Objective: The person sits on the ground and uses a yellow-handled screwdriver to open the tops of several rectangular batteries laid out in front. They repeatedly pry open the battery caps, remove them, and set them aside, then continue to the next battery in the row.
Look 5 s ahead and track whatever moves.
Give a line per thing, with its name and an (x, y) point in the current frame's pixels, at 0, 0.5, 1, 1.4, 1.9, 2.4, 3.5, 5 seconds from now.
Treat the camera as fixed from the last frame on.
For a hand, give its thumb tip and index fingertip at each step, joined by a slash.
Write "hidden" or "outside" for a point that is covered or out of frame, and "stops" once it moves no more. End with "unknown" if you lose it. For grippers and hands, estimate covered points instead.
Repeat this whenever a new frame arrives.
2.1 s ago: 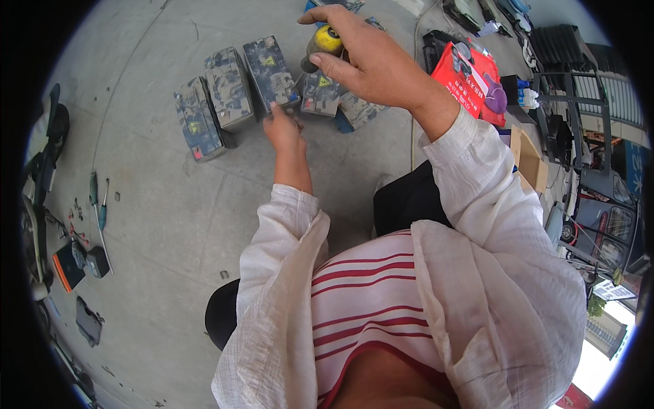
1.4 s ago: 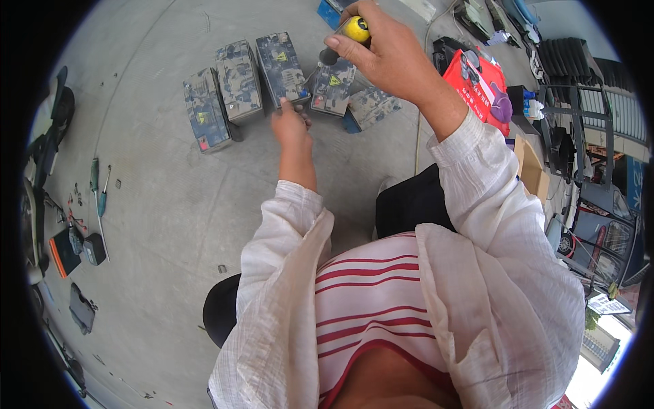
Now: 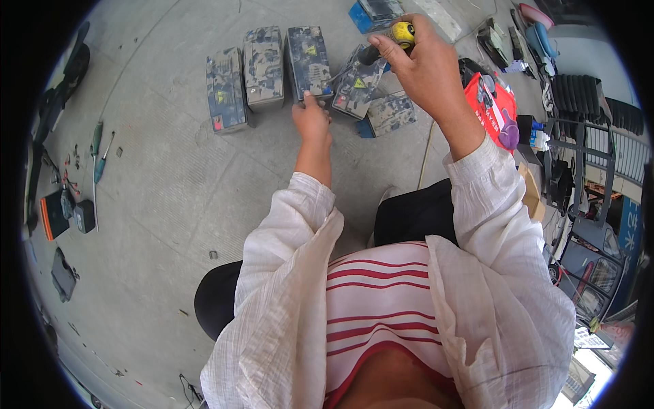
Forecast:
left hand: (307, 90)/(314, 100) (307, 90)/(314, 100) (307, 90)/(314, 100) (306, 90)/(312, 99) (306, 90)/(313, 100) (307, 91)/(312, 99) (306, 90)/(312, 100) (325, 91)/(291, 76)
right hand: (373, 46)/(392, 33) (370, 51)/(388, 29) (370, 47)/(383, 24) (375, 49)/(382, 27) (381, 45)/(396, 32) (384, 61)/(390, 37) (380, 51)/(390, 32) (373, 42)/(395, 29)

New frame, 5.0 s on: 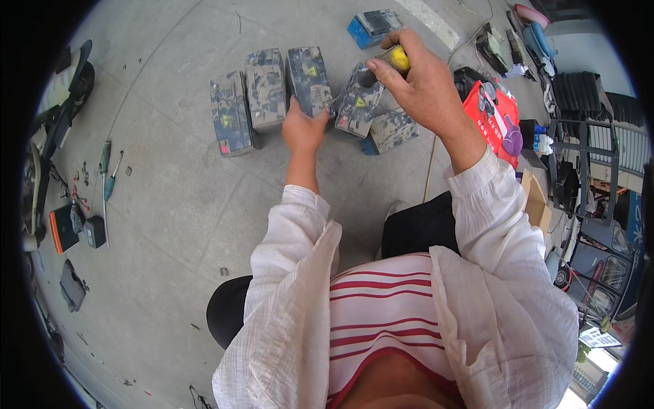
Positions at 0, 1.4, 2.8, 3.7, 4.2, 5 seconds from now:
yellow and black screwdriver: (375, 74) (374, 81) (437, 46) (430, 111) (437, 115) (439, 126)
dusty blue-sided battery: (390, 132) (390, 132) (390, 132) (400, 127) (403, 126) (400, 130)
left hand: (327, 111)/(293, 97) (351, 134)/(325, 134) (341, 135)/(322, 138) (407, 162)/(400, 157) (325, 136)/(326, 131) (344, 137)/(338, 132)
right hand: (368, 66)/(389, 50) (371, 89)/(376, 56) (468, 48)/(464, 44) (419, 122)/(416, 112) (425, 125)/(423, 115) (429, 139)/(426, 127)

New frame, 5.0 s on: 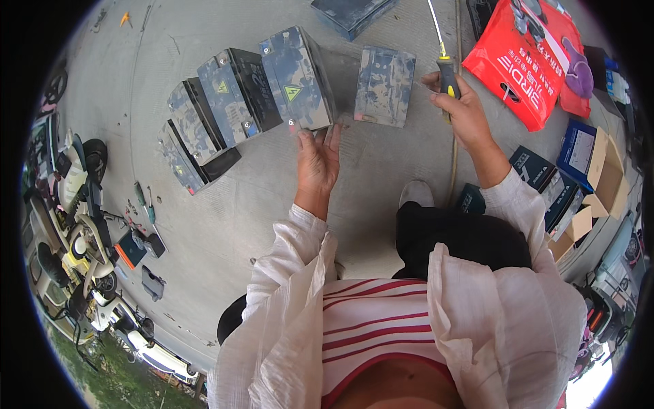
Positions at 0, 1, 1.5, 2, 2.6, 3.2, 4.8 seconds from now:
yellow and black screwdriver: (447, 72) (309, 123) (296, 126) (224, 167) (241, 144) (229, 164) (247, 127)
left hand: (299, 131)/(310, 114) (311, 119)/(298, 107) (313, 117)/(301, 108) stops
right hand: (432, 96)/(427, 76) (317, 139)/(318, 73) (306, 133)/(297, 74) (226, 168)/(195, 132) (248, 138)/(214, 106) (223, 167)/(201, 124) (240, 157)/(243, 104)

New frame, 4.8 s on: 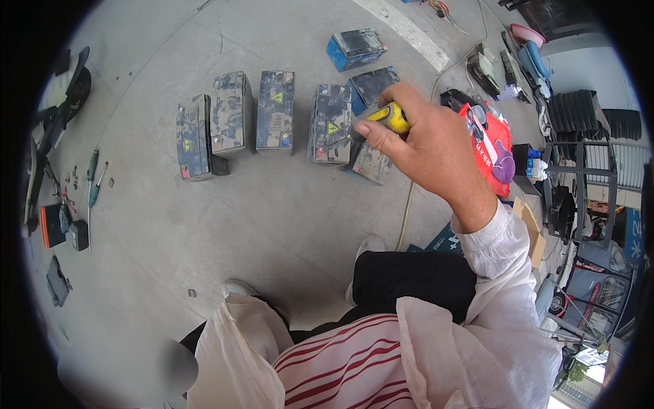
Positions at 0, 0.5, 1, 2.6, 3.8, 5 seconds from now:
yellow and black screwdriver: (382, 119) (390, 133) (363, 125) (360, 130) (346, 131) (346, 128)
right hand: (366, 131)/(383, 107) (363, 138)/(388, 115) (363, 130)/(377, 103) (359, 126)/(375, 106) (347, 130)/(367, 105) (351, 134)/(364, 105)

